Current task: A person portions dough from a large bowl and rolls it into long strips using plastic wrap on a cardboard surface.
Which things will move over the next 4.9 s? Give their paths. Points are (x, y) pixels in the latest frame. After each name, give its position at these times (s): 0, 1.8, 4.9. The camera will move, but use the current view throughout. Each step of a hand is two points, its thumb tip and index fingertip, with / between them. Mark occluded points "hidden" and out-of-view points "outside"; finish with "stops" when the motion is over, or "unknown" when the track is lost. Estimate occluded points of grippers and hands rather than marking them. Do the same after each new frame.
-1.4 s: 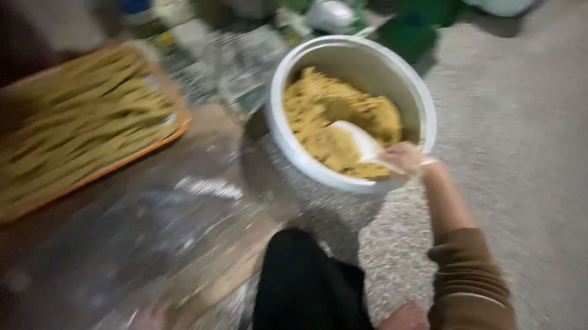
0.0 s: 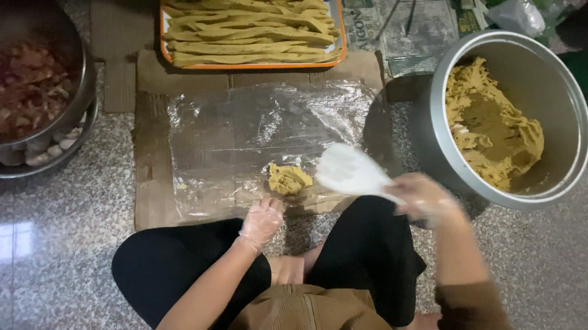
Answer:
white plastic rice paddle: (369, 180) (481, 164) (481, 164)
clear plastic wrap sheet: (274, 147) (277, 127) (296, 115)
portion of yellow dough: (288, 179) (305, 155) (299, 158)
left hand: (277, 211)/(277, 206) (302, 180)/(294, 150) (288, 178)/(282, 156)
right hand: (390, 189)/(393, 189) (315, 139)/(315, 136) (316, 122)/(317, 119)

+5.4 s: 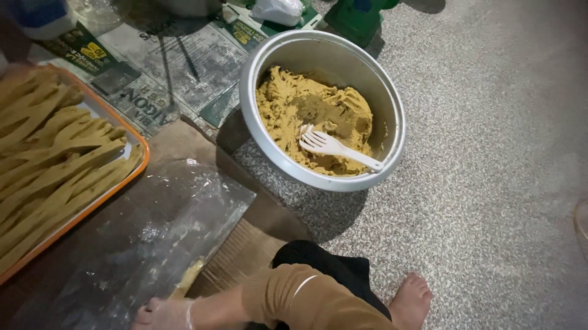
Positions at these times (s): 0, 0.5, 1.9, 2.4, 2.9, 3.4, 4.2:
clear plastic wrap sheet: (138, 252) (114, 301) (128, 280) (119, 288) (123, 290) (130, 286) (122, 311)
portion of yellow dough: (182, 287) (165, 325) (169, 305) (155, 317) (152, 314) (161, 311) (162, 312)
right hand: outside/(146, 326) (198, 285)/(198, 284) (230, 205)/(236, 202) (183, 262)/(176, 254) (153, 251)/(155, 239) (157, 322)/(145, 323) (236, 226)/(227, 207)

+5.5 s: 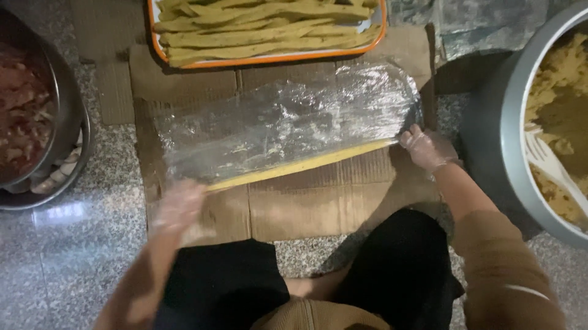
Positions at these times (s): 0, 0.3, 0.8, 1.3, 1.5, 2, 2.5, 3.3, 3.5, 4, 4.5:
clear plastic wrap sheet: (287, 128) (286, 132) (284, 133) (281, 131) (284, 132) (271, 148) (271, 147) (273, 137) (276, 136) (281, 142) (287, 136)
portion of yellow dough: (299, 166) (287, 173) (284, 169) (284, 160) (288, 165) (282, 171) (281, 171) (288, 160) (300, 161) (301, 168) (304, 164)
left hand: (197, 197)/(198, 191) (235, 163)/(213, 132) (226, 192)/(228, 192) (275, 166)/(266, 154) (281, 178)/(275, 158) (262, 186)/(257, 175) (261, 188)/(256, 178) (348, 143)/(346, 141) (304, 159)/(302, 156) (245, 190)/(244, 185) (199, 204)/(198, 203)
right hand: (416, 149)/(412, 144) (338, 130)/(341, 107) (353, 154)/(351, 138) (338, 102)/(341, 97) (320, 109)/(323, 96) (307, 167)/(304, 163) (364, 145)/(362, 140) (400, 125)/(403, 122) (398, 127)/(402, 125) (407, 130)/(408, 131) (412, 127)/(412, 128)

